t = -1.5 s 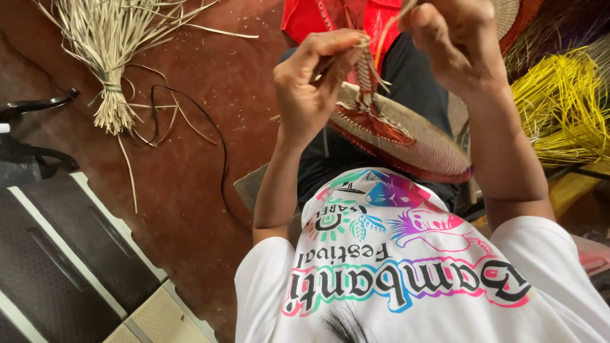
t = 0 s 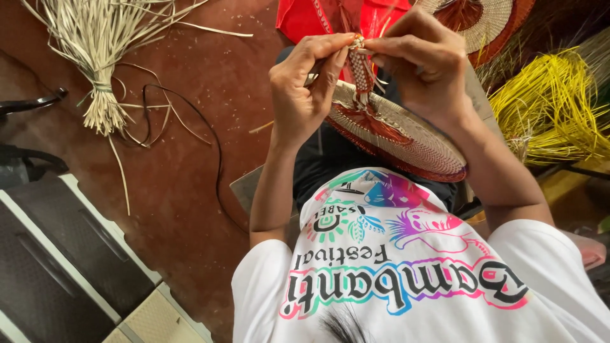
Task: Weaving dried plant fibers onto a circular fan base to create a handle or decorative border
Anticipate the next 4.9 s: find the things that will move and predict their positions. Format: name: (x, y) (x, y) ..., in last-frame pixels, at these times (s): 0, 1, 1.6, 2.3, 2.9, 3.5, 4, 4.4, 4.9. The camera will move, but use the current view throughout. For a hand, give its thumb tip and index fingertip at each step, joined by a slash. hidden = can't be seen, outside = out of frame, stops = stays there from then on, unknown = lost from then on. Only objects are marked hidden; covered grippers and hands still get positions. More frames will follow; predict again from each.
left hand: (347, 55)/(352, 40) (368, 88)/(359, 90) (326, 55)/(315, 51) (329, 57)/(317, 54) (333, 54)/(323, 57) (342, 51)/(334, 52) (342, 53)/(330, 52) (353, 55)/(343, 51) (350, 57)/(342, 53)
right hand: (373, 56)/(366, 49) (358, 65)/(346, 56) (367, 64)/(353, 61) (373, 64)/(354, 63) (346, 84)/(357, 63) (364, 73)/(360, 53) (378, 69)/(367, 59) (380, 58)/(378, 57) (391, 59)/(376, 58)

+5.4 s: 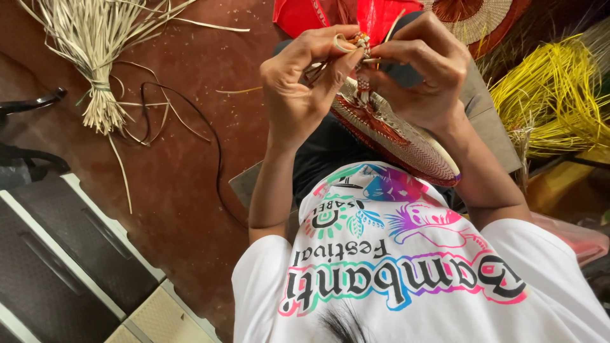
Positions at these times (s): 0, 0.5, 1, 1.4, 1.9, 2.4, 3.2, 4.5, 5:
left hand: (358, 61)/(351, 53) (362, 62)/(355, 52) (354, 46)/(356, 28) (360, 41)/(355, 28) (365, 38)/(363, 25) (364, 37)/(360, 27) (353, 41)/(341, 45) (355, 38)/(346, 37) (356, 40)/(347, 40)
right hand: (356, 74)/(372, 53) (370, 68)/(379, 62) (385, 115)/(389, 117) (394, 71)/(381, 51) (390, 61)/(376, 43) (378, 54)/(374, 44) (371, 43)/(378, 43) (382, 37)/(377, 46) (366, 61)/(378, 58)

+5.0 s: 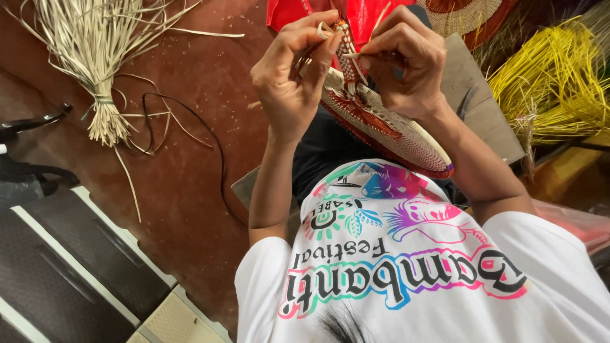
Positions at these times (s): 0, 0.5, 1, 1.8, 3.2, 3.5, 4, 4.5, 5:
left hand: (338, 41)/(330, 42) (352, 47)/(342, 43) (356, 49)/(346, 45) (363, 46)/(364, 36) (350, 42)/(327, 45) (347, 44)/(330, 40) (325, 48)/(322, 38) (370, 89)/(363, 87) (342, 50)/(335, 43)
right hand: (353, 60)/(365, 58) (350, 68)/(364, 63) (354, 56)/(368, 52) (376, 107)/(376, 96) (360, 50)/(364, 48) stops

